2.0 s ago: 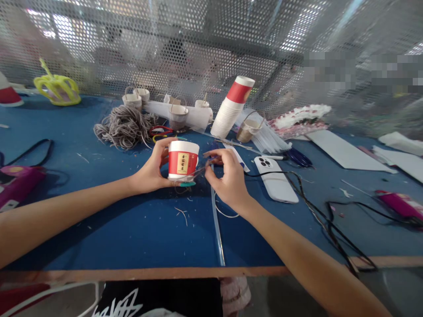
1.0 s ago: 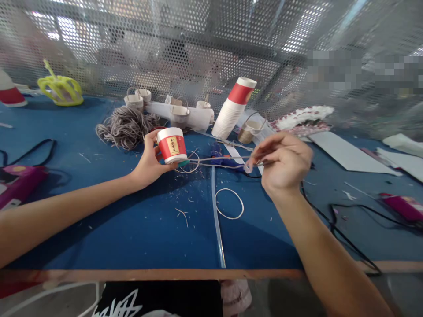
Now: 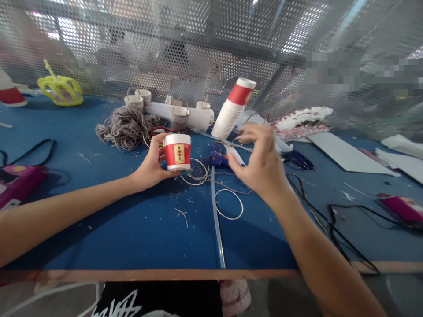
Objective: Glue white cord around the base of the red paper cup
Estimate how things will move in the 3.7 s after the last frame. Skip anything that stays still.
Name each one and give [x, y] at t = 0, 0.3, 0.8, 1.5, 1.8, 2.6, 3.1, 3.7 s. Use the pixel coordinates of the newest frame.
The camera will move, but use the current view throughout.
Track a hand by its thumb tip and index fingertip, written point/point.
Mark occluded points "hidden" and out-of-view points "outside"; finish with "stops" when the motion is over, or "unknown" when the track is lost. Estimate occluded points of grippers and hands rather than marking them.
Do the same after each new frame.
red and white paper cup: [178, 152] [179, 153] [177, 152] [182, 160] [183, 161] [184, 163] [184, 163] [181, 159]
white cord: [208, 179] [200, 182] [197, 186] [196, 190] stops
left hand: [182, 174]/[171, 138] [183, 175]/[172, 138] [182, 173]/[172, 139] [182, 181]/[180, 145] [183, 183]/[182, 147] [183, 185]/[182, 150] [183, 185]/[183, 150] [182, 180]/[182, 140]
right hand: [229, 153]/[237, 137] [180, 187]/[195, 162] [199, 174]/[202, 161] [192, 188]/[188, 174] [193, 186]/[190, 176] [195, 185]/[193, 178] [197, 185]/[198, 181] [195, 184]/[186, 175]

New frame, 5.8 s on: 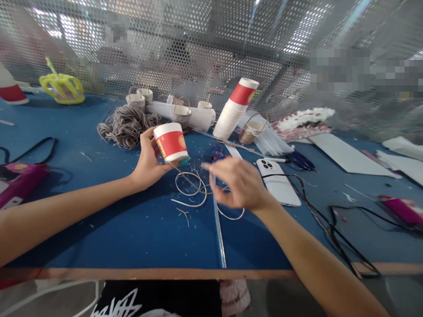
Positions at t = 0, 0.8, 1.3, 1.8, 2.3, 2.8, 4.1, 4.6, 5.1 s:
red and white paper cup: [171, 143] [177, 149] [143, 124] [170, 126] [170, 161] [184, 154] stops
white cord: [198, 186] [214, 184] [236, 187] [233, 196] [229, 199] [229, 199] [226, 203] stops
blue hot glue gun: [217, 157] [232, 154] [240, 139] [249, 137] [269, 135] [250, 135] [223, 166] stops
left hand: [182, 163]/[165, 129] [185, 172]/[171, 133] [150, 135]/[140, 126] [152, 125]/[187, 130] [162, 167]/[172, 157] [184, 176]/[179, 144] [179, 173]/[179, 136] stops
right hand: [207, 195]/[199, 188] [226, 160]/[236, 147] [234, 148]/[246, 134] [248, 146]/[254, 130] [260, 140]/[266, 135] [239, 137]/[234, 145] [212, 177]/[222, 181] [214, 177]/[224, 180] [217, 176]/[224, 179]

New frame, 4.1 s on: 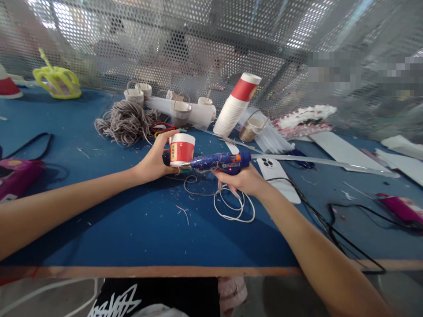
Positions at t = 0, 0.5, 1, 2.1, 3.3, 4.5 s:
blue hot glue gun: [223, 163] [224, 163] [225, 162] [231, 159] [234, 158] [224, 153]
right hand: [212, 174]/[222, 178] [214, 174]/[224, 177] [217, 173]/[224, 176] [221, 172]/[228, 174] [225, 171]/[232, 174] [218, 165]/[227, 152]

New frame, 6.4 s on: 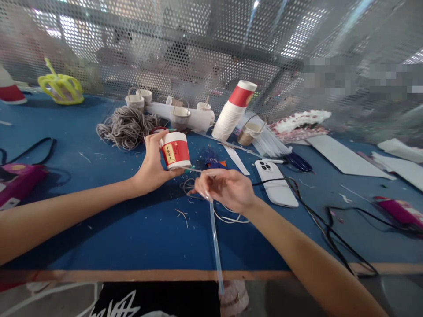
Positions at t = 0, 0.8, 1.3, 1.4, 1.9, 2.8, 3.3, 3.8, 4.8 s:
red and white paper cup: [176, 151] [183, 164] stops
white cord: [198, 188] [219, 196] stops
left hand: [184, 169]/[169, 132] [178, 172]/[187, 148] [171, 168]/[185, 149] [172, 168]/[186, 148] [170, 171]/[186, 150] [171, 170]/[186, 150] [173, 172]/[188, 150] [174, 171]/[188, 151] [176, 172]/[189, 152]
right hand: [213, 171]/[209, 193] [206, 160]/[212, 179] [205, 161]/[211, 180] [205, 161]/[211, 180] [208, 161]/[212, 180] [209, 165]/[217, 184] stops

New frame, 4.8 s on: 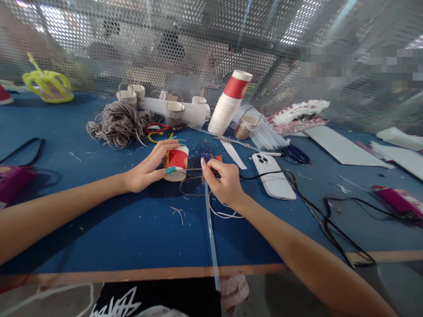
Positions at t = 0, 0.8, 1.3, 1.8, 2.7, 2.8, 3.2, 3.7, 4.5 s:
white cord: [211, 194] [210, 195] [210, 195] [210, 196] [212, 206] [212, 206] [215, 210] [216, 211] [213, 192]
left hand: [169, 168]/[182, 147] [167, 169]/[182, 148] [166, 170]/[181, 147] [169, 173]/[182, 147] [170, 173]/[181, 148] [171, 173]/[182, 148] [170, 173]/[181, 148] [169, 173]/[181, 149] [174, 190]/[175, 141]
right hand: [201, 163]/[211, 182] [200, 168]/[209, 186] [200, 169]/[209, 187] [200, 170]/[211, 187] [198, 177]/[207, 190] [197, 178]/[207, 190] [194, 180]/[201, 191] [190, 181]/[196, 190] [195, 189]/[188, 174]

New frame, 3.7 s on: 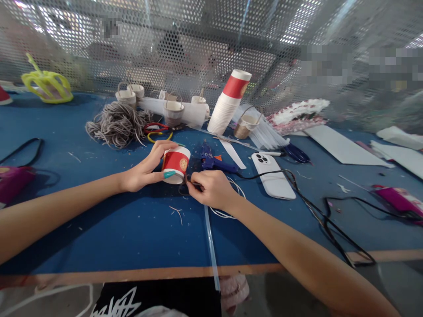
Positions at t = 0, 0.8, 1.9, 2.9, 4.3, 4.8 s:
white cord: [215, 210] [212, 192] [209, 192] [205, 192] [197, 181] [198, 184]
left hand: [167, 173]/[180, 148] [173, 190]/[174, 141] [171, 190]/[172, 142] [175, 187]/[177, 141] [174, 191]/[172, 134] [171, 201]/[172, 137]
right hand: [189, 181]/[195, 190] [194, 189]/[186, 174] [194, 190]/[183, 180] [191, 192]/[178, 174] [185, 189]/[190, 149] [185, 187]/[188, 143]

